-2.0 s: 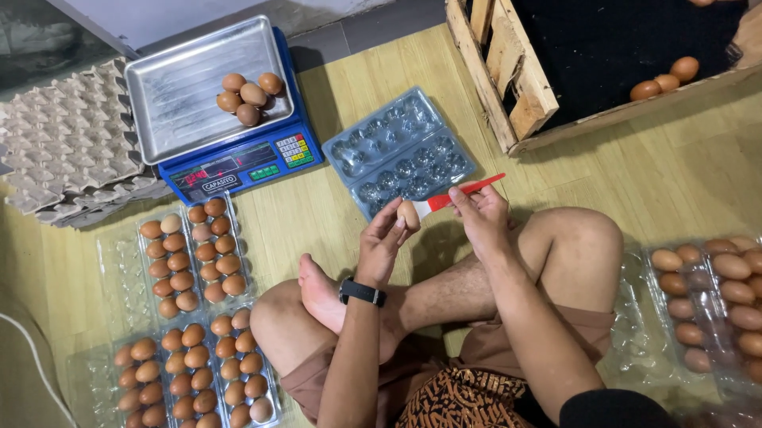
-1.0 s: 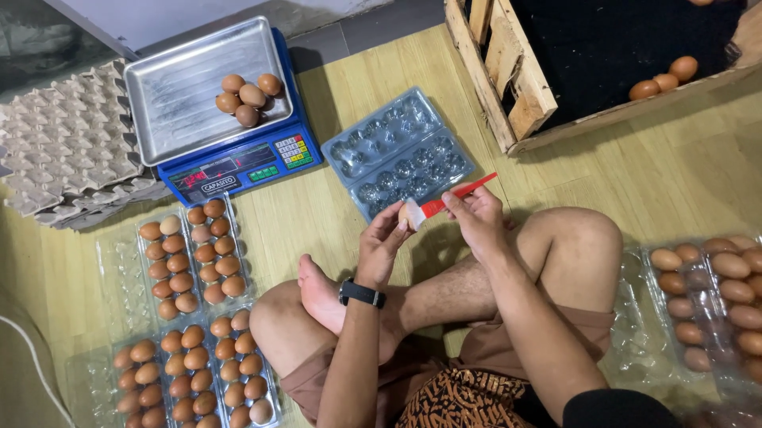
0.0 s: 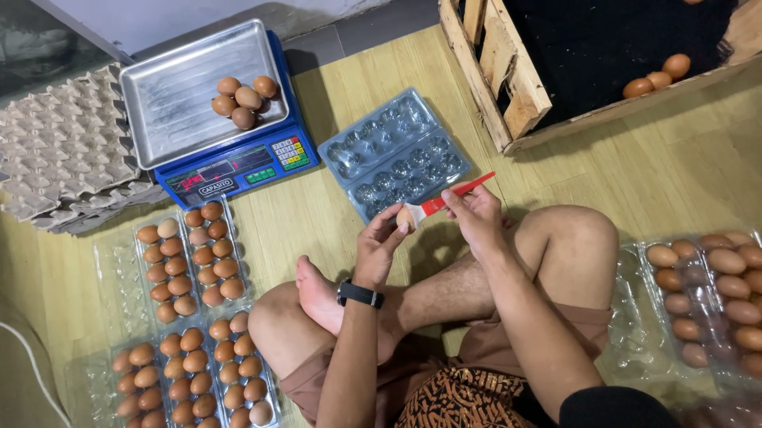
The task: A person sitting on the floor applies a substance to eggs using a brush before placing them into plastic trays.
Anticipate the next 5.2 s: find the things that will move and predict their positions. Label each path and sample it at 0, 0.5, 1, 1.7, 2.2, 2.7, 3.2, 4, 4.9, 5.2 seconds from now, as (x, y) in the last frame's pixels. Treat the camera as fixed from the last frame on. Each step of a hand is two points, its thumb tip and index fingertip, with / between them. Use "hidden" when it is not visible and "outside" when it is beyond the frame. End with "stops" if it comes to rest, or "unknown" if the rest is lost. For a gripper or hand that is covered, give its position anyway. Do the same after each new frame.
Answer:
red brush with white bristles: (449, 197) (469, 185) (448, 199) (447, 198) (451, 196) (450, 194) (442, 202) (453, 194) (449, 196) (446, 196)
left hand: (408, 225)/(400, 203) (392, 218)/(386, 197) (390, 218)/(383, 197) (396, 220)/(386, 197) (396, 219)/(385, 197) (399, 221)/(391, 199) (401, 224)/(392, 199) (407, 226)/(397, 200) stops
right hand: (444, 193)/(450, 191) (473, 177)/(478, 183) (440, 197)/(448, 192) (443, 195)/(449, 191) (447, 191)/(453, 188) (446, 191)/(452, 188) (436, 200)/(442, 194) (449, 188)/(454, 185) (445, 192)/(451, 188) (443, 193)/(448, 188)

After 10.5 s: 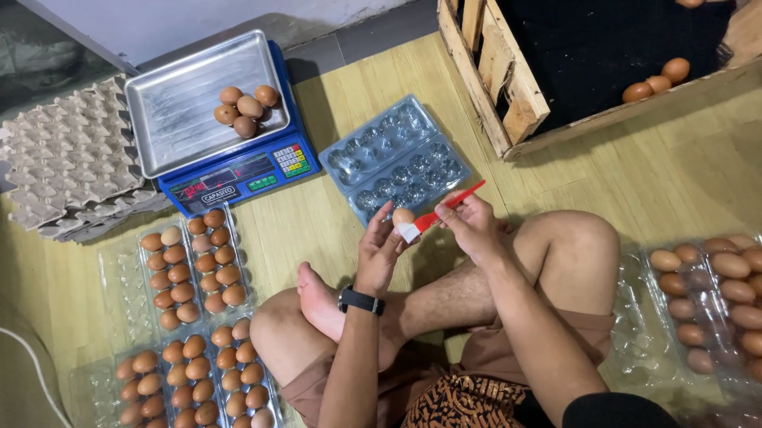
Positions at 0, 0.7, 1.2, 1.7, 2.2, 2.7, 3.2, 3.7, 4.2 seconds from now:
red brush with white bristles: (442, 210) (447, 207) (445, 207) (448, 203) (450, 202) (453, 202) (447, 205) (453, 202) (455, 199)
right hand: (435, 205)/(442, 200) (439, 204)/(447, 198) (440, 203)/(446, 199) (444, 199)/(450, 196) (448, 197)/(453, 196) (450, 196)/(453, 194) (444, 201)/(449, 199) (449, 196)/(455, 195) (451, 193)/(455, 192)

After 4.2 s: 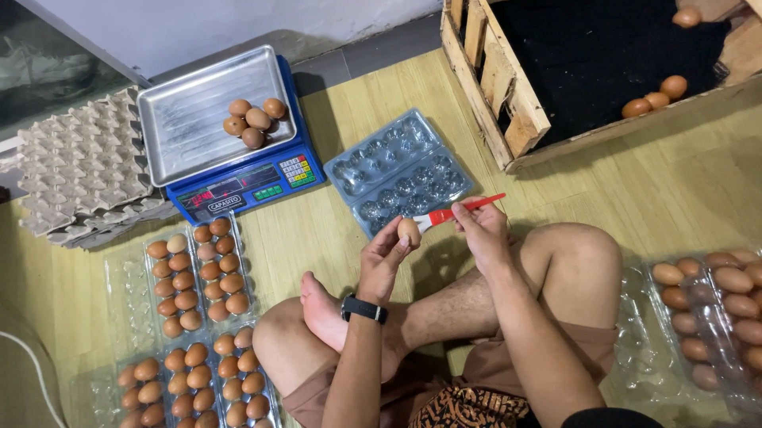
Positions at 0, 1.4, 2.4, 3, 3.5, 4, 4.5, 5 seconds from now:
red brush with white bristles: (457, 210) (457, 210) (459, 210) (450, 215) (445, 220) (444, 221) (444, 225) (457, 213)
left hand: (405, 238)/(397, 216) (400, 235)/(403, 218) (410, 238)/(402, 218) (410, 238)/(402, 218) (399, 234)/(400, 218) (402, 234)/(401, 218) (393, 230)/(395, 212) (391, 231)/(396, 214)
right hand: (454, 205)/(458, 204) (454, 206)/(457, 205) (457, 205)/(460, 204) (444, 212)/(449, 208) (441, 217)/(446, 212) (437, 218)/(443, 212) (437, 223)/(444, 216) (455, 209)/(458, 206)

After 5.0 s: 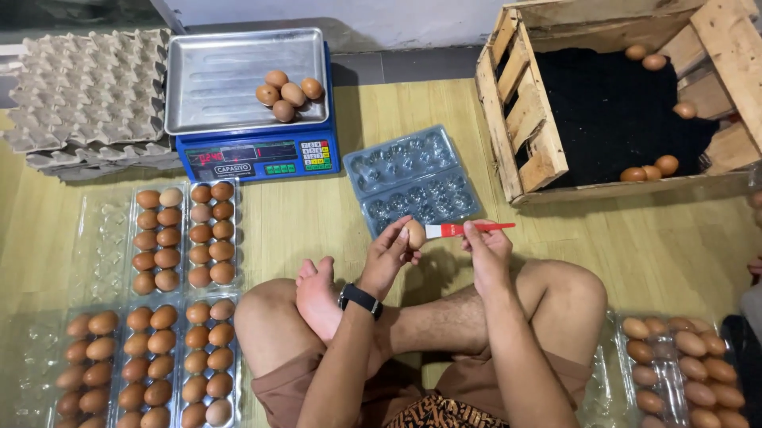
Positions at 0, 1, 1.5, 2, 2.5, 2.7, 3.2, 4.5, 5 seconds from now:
light brown egg: (413, 234) (419, 233) (422, 236) (420, 236) (421, 240) (419, 240) (420, 233) (422, 233) (469, 195)
red brush with white bristles: (468, 228) (458, 234) (461, 232) (460, 233) (461, 231) (462, 230) (458, 234) (534, 227) (547, 213)
left hand: (403, 231)/(409, 217) (414, 237)/(414, 218) (423, 243)/(416, 221) (422, 242)/(417, 221) (428, 249)/(420, 225) (431, 251)/(420, 223) (419, 240)/(416, 218) (420, 239)/(410, 219) (475, 207)/(464, 189)
right hand: (467, 224)/(470, 222) (454, 228)/(459, 224) (459, 225)/(464, 223) (457, 226)/(462, 224) (458, 224)/(462, 223) (461, 224)/(463, 223) (455, 225)/(458, 224) (536, 221)/(539, 220) (554, 206)/(552, 211)

